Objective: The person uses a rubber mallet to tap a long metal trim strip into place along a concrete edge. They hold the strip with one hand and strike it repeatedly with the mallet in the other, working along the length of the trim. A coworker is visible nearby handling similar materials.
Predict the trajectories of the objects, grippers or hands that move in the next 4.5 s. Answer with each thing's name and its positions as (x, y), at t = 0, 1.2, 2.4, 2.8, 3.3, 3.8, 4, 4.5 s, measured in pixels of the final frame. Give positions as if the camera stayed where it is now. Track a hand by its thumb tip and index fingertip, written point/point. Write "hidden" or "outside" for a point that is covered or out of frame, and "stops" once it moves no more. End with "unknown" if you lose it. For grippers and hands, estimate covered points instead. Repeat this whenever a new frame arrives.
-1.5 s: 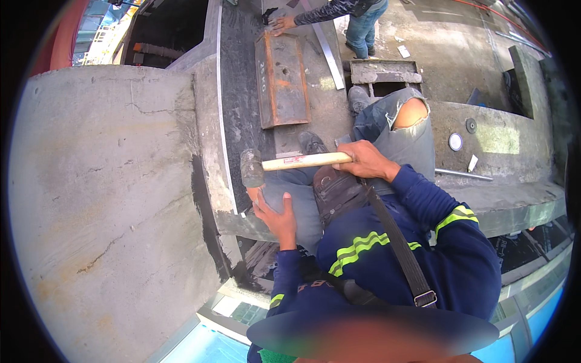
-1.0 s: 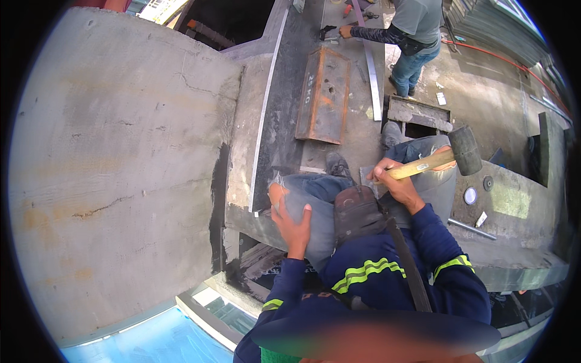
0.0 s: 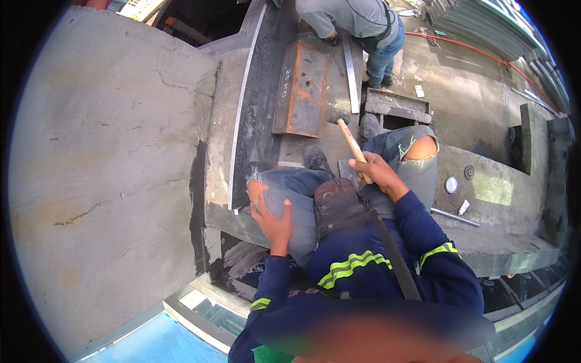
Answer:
rubber mallet with wooden handle: (350, 141) (353, 130) (362, 154) (354, 147) (359, 153) (353, 149) (360, 155) (362, 157)
right hand: (349, 162)/(352, 165) (364, 141)/(352, 159) (357, 161)/(366, 150) (363, 147)/(355, 154) (371, 149)/(353, 166) (364, 147)/(346, 156) (361, 149)/(350, 153) (360, 147)/(351, 152)

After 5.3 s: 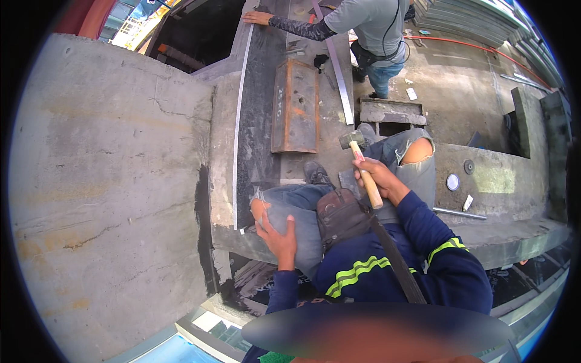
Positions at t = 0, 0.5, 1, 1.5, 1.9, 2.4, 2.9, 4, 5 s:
rubber mallet with wooden handle: (362, 166) (364, 163) (355, 162) (367, 165) (365, 146) (365, 149) stops

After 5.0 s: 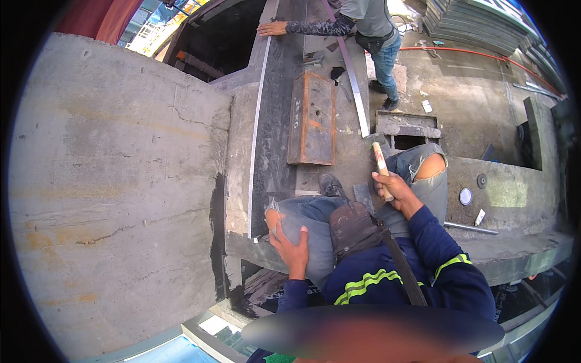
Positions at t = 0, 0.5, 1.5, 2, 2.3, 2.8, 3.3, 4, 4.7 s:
rubber mallet with wooden handle: (381, 167) (381, 167) (286, 165) (245, 169) (257, 166) (309, 144) (315, 145) (311, 152) (325, 155)
left hand: (305, 229)/(276, 222) (302, 231)/(274, 224) (292, 154)/(299, 155) (258, 162)/(264, 164) (271, 156)/(281, 156) (308, 137)/(319, 145) (318, 131)/(334, 138) (311, 137)/(322, 142) (324, 141)/(335, 146)

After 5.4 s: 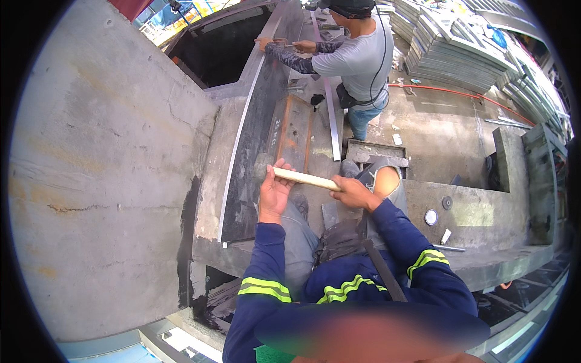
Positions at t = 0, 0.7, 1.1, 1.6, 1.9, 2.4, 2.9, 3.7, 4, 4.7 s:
rubber mallet with wooden handle: (296, 177) (281, 186) (280, 188) (280, 189) (284, 182) (286, 183) (289, 176) (289, 172) stops
left hand: (268, 165)/(282, 159) (250, 174)/(259, 169) (251, 174)/(261, 168) (253, 174)/(261, 168) (277, 176)/(265, 165) (286, 181)/(273, 167) (287, 173)/(280, 163) (294, 174)/(279, 160) (289, 168)/(279, 157) (288, 166)/(281, 157)
right hand: (331, 194)/(335, 186) (322, 203)/(321, 189) (319, 205)/(323, 195) (320, 206)/(325, 196) (324, 199)/(329, 190) (320, 208)/(323, 195) (316, 209)/(321, 194) (315, 209)/(322, 195) (312, 206)/(319, 193) (312, 201)/(317, 187)

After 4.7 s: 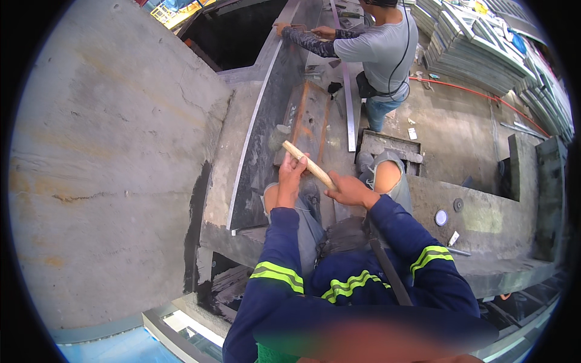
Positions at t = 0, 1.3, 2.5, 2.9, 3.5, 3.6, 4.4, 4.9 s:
rubber mallet with wooden handle: (302, 159) (303, 153) (304, 149) (303, 151) (324, 123) (340, 123) (332, 126) (332, 147)
left hand: (303, 156)/(296, 146) (304, 157)/(300, 145) (305, 154)/(301, 142) (304, 150)/(299, 142) (297, 171)/(291, 162) (271, 189)/(263, 181) (239, 247)/(239, 260) (247, 237)/(230, 243)
right hand: (325, 193)/(331, 180) (326, 186)/(331, 172) (327, 184)/(331, 170) (327, 180)/(333, 167) (326, 161)/(334, 161) (325, 161)/(334, 163) (322, 163)/(329, 166) (331, 170)/(337, 169)

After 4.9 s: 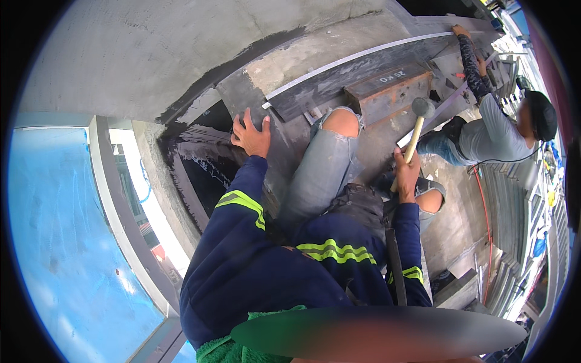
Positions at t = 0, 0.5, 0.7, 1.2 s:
rubber mallet with wooden handle: (415, 137) (409, 138) (403, 137) (400, 136)
left hand: (268, 118)/(246, 109) (271, 108)/(261, 103) (272, 108)/(262, 104) (278, 111)/(261, 100)

